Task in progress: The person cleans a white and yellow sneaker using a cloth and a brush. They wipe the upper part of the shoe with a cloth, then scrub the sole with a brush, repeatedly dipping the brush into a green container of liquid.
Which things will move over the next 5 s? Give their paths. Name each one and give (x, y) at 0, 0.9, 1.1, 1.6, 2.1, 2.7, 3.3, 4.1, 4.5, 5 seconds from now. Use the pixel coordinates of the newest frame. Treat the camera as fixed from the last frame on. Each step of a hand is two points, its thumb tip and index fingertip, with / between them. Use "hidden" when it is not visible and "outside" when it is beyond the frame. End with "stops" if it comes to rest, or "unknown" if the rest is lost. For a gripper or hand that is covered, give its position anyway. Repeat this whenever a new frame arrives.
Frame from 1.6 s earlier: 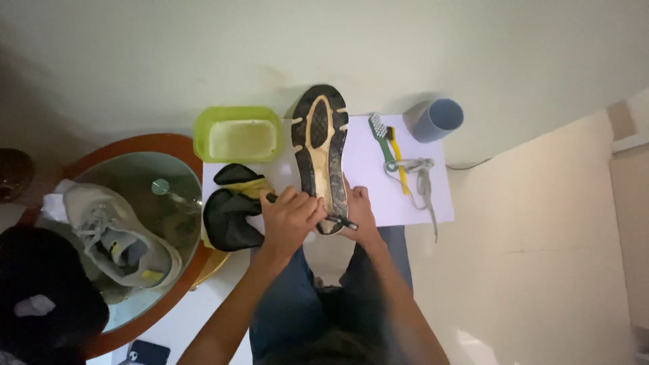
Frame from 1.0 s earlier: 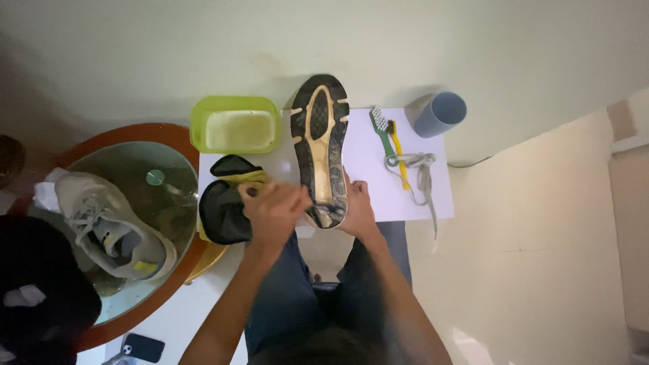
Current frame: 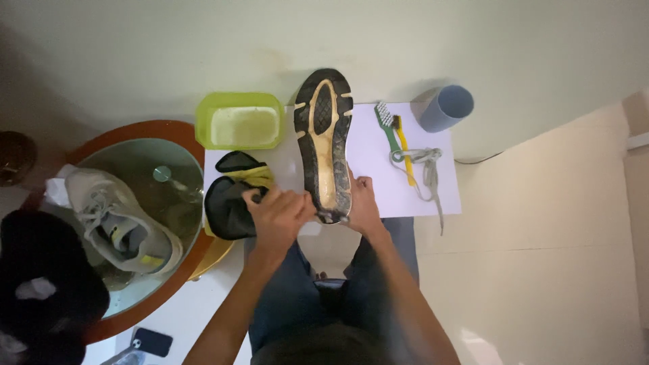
black toothbrush: (303, 209) (286, 217) (293, 212) (276, 207) (275, 187) (271, 197) (281, 212) (279, 174) (280, 179) (225, 123)
left hand: (309, 187)/(294, 215) (286, 196)/(277, 220) (294, 194)/(287, 218) (275, 192)/(271, 214) (267, 167)/(264, 194) (266, 181)/(262, 206) (280, 191)/(274, 216) (271, 158)/(270, 187) (283, 161)/(272, 187) (222, 114)/(215, 130)

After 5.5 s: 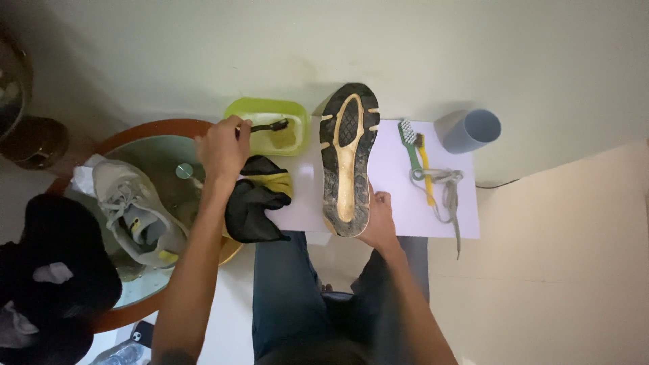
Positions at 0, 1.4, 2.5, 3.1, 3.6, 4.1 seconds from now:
black toothbrush: (253, 129) (295, 157) (296, 162) (305, 192) (299, 193) (303, 148)
left hand: (247, 119)/(244, 130) (306, 147)/(287, 168) (303, 155)/(288, 175) (319, 185)/(293, 200) (309, 195)/(288, 198) (312, 149)/(295, 159)

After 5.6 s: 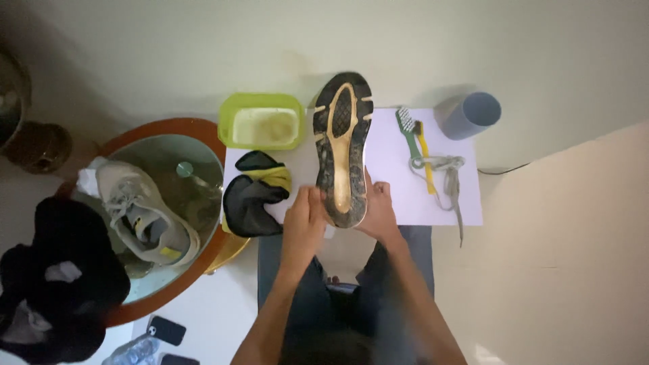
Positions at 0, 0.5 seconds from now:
black toothbrush: (322, 191) (327, 224)
left hand: (312, 188)/(323, 200) (324, 234)/(335, 250)
right hand: (343, 217)/(359, 164) (330, 224)/(357, 166)

